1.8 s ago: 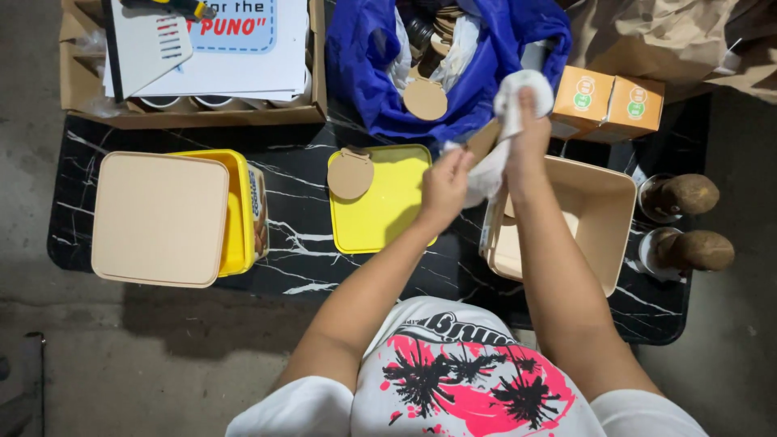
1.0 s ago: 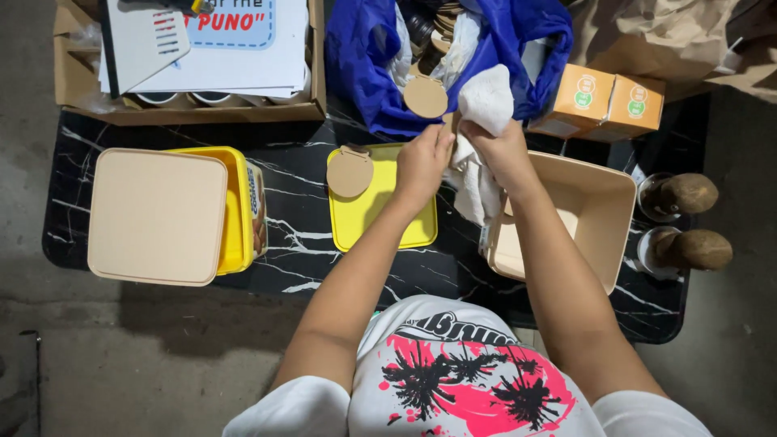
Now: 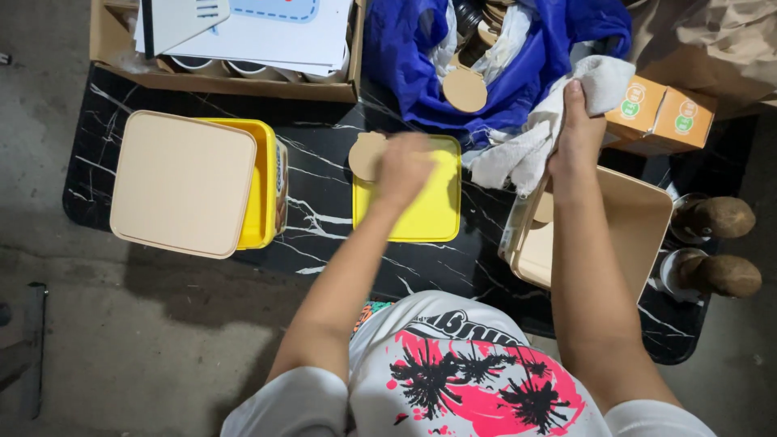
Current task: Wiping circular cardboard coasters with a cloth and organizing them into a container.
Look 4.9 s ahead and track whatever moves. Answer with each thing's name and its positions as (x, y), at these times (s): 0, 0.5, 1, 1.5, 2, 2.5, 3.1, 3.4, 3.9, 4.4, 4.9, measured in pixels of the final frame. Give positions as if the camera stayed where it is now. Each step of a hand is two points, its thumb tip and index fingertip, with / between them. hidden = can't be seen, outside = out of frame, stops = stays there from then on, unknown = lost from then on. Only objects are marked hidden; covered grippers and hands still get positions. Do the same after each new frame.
white cloth: (549, 124) (542, 120) (535, 130) (508, 101) (506, 102) (534, 112) (487, 98) (483, 93) (506, 52) (487, 78) (513, 74)
round cardboard coaster: (464, 89) (464, 89) (469, 86) (483, 96) (500, 109) (519, 124) hidden hidden hidden hidden hidden
left hand: (430, 161)/(426, 141) (451, 180)/(451, 156) (461, 89)/(437, 69) (497, 132)/(493, 124) (486, 140)/(477, 139) (502, 144)/(499, 135) (471, 132)/(477, 129) (466, 111)/(473, 122) (466, 101)/(463, 75) (468, 97)/(449, 73) (470, 96)/(488, 82)
right hand: (575, 85)/(573, 79) (538, 109)/(541, 104) (553, 117)/(554, 108) (499, 118)/(495, 110) (496, 112)/(488, 109) (542, 88)/(524, 96) (469, 115)/(476, 90) (470, 122)/(485, 98) (473, 78)/(506, 51) (480, 97)/(494, 72) (483, 86)/(482, 73)

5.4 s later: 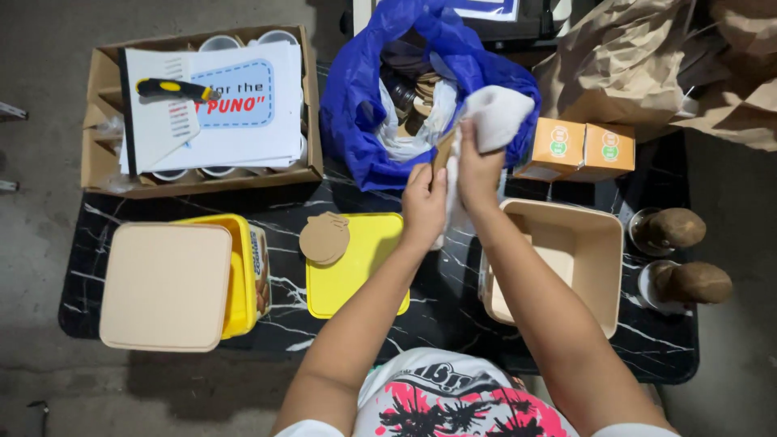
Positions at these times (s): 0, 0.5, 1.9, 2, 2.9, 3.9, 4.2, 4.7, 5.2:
white cloth: (488, 127) (482, 135) (456, 144) (469, 145) (462, 158) (478, 178) (499, 176) (504, 183) (432, 129)
round cardboard coaster: (443, 152) hidden hidden hidden hidden (335, 221) (315, 226) (315, 226) hidden
left hand: (442, 171)/(444, 165) (440, 170)/(441, 166) (435, 165)/(432, 148) (445, 180)/(438, 159) (433, 167)/(448, 164) (318, 208)/(315, 204) (353, 180)/(348, 167) (414, 92)/(413, 78) (374, 100)/(375, 91)
right hand: (470, 121)/(469, 122) (447, 141)/(448, 141) (446, 152)/(433, 152) (456, 141)/(449, 135) (465, 151)/(451, 145) (504, 136)/(498, 130) (539, 139)/(515, 138) (541, 145)/(515, 143) (426, 146)/(427, 113)

